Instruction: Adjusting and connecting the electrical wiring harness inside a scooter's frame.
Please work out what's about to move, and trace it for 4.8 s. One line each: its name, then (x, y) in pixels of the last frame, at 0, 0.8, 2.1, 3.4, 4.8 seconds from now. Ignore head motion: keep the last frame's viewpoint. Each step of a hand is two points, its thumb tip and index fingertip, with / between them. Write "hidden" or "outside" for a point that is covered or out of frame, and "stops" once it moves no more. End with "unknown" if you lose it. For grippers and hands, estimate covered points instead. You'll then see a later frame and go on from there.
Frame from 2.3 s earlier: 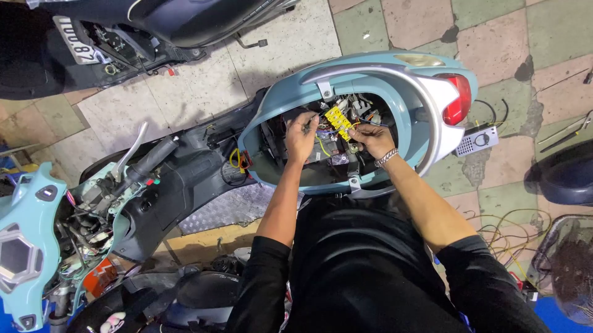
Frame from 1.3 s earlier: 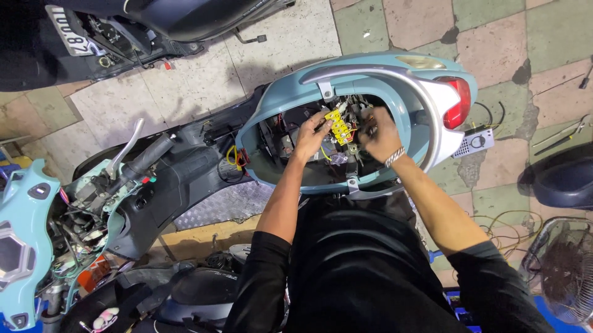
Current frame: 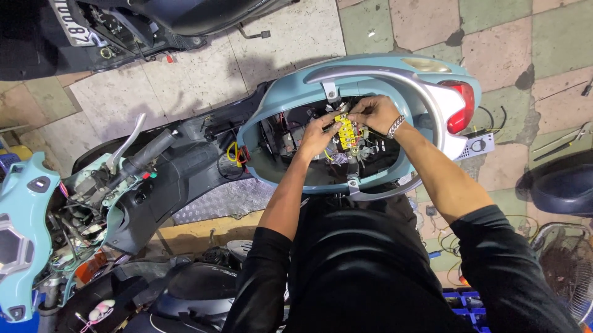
bundle of coloured wires: (330, 148) (330, 148) (327, 129) stops
left hand: (341, 123)/(339, 112) (340, 125)/(339, 114) (325, 136)/(325, 135) (327, 130)/(320, 125) (332, 126)/(330, 122)

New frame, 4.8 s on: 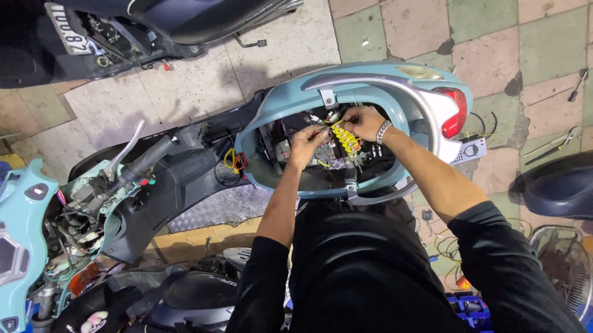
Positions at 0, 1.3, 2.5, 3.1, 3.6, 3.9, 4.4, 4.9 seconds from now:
yellow terminal block: (346, 140) (346, 141) (344, 138) (349, 138) (362, 139) (362, 142) (357, 141) (346, 140)
bundle of coloured wires: (327, 132) (328, 132) (320, 139) (319, 145) stops
left hand: (330, 132)/(328, 128) (330, 134)/(331, 127) (293, 149)/(300, 153) (282, 168)/(282, 158) (257, 172)/(262, 175) (260, 162)/(263, 164) (251, 165)/(250, 164) (309, 161)/(302, 159)
right hand: (341, 125)/(342, 122) (338, 132)/(339, 127) (337, 127)/(337, 121) (343, 126)/(344, 123) (360, 126)/(356, 122) (361, 131)/(357, 124) (354, 130)/(354, 128) (338, 132)/(341, 125)

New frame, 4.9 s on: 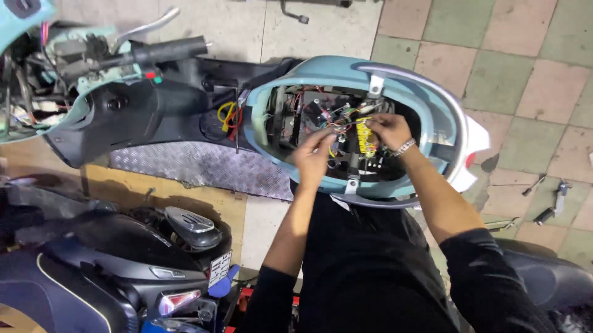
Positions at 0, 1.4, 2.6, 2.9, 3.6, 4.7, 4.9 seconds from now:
left hand: (337, 135)/(332, 130) (365, 126)/(371, 121) (365, 124)/(362, 122) stops

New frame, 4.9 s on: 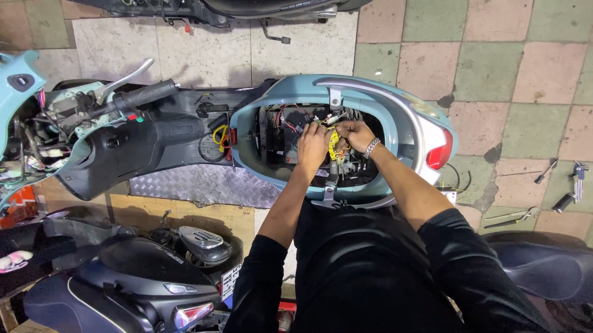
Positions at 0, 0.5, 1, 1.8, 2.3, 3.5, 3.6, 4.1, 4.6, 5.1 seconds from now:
bundle of coloured wires: hidden hidden hidden (314, 135) (307, 139) (305, 137) (307, 138) (311, 132) (304, 143) (311, 149)
left hand: (332, 132)/(325, 134) (332, 134)/(326, 131) (332, 134)/(327, 133) (300, 123)/(295, 121) (297, 127)/(295, 129) (307, 127)/(306, 126) (309, 127)/(306, 127) (311, 145)/(303, 121) (307, 133)/(307, 129) (313, 146)/(313, 141)
right hand: (336, 129)/(331, 130) (336, 129)/(332, 130) (337, 129)/(332, 130) (353, 132)/(353, 122) (309, 151)/(314, 143) (306, 146)/(311, 139) (307, 144)/(311, 138) (312, 139)/(314, 137) (306, 147)/(309, 146) (310, 158)/(312, 155)

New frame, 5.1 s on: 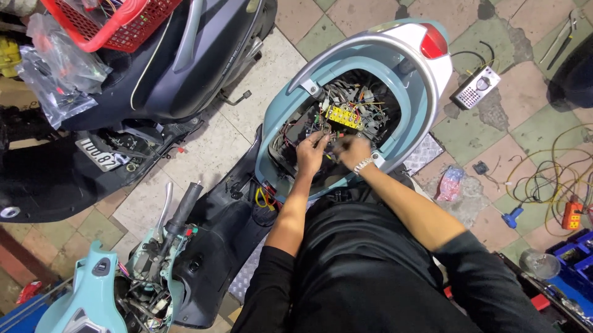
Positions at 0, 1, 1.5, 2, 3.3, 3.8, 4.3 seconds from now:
yellow terminal block: (344, 117) (337, 114) (336, 115) (337, 112) (353, 106) (357, 108) (346, 110)
bundle of coloured wires: (330, 142) (346, 141) (346, 143) (349, 140) (320, 131) stops
left hand: (328, 137)/(325, 134) (347, 130)/(342, 126) (348, 129)/(344, 129) (346, 126)/(342, 126) (281, 194)/(278, 191) (291, 188)/(293, 188) (270, 195)/(267, 196)
right hand: (336, 149)/(335, 145) (347, 122)/(351, 118) (351, 118)/(352, 115) (350, 123)/(350, 118) (371, 118)/(368, 114) (375, 119)/(370, 118) (360, 120)/(360, 118)

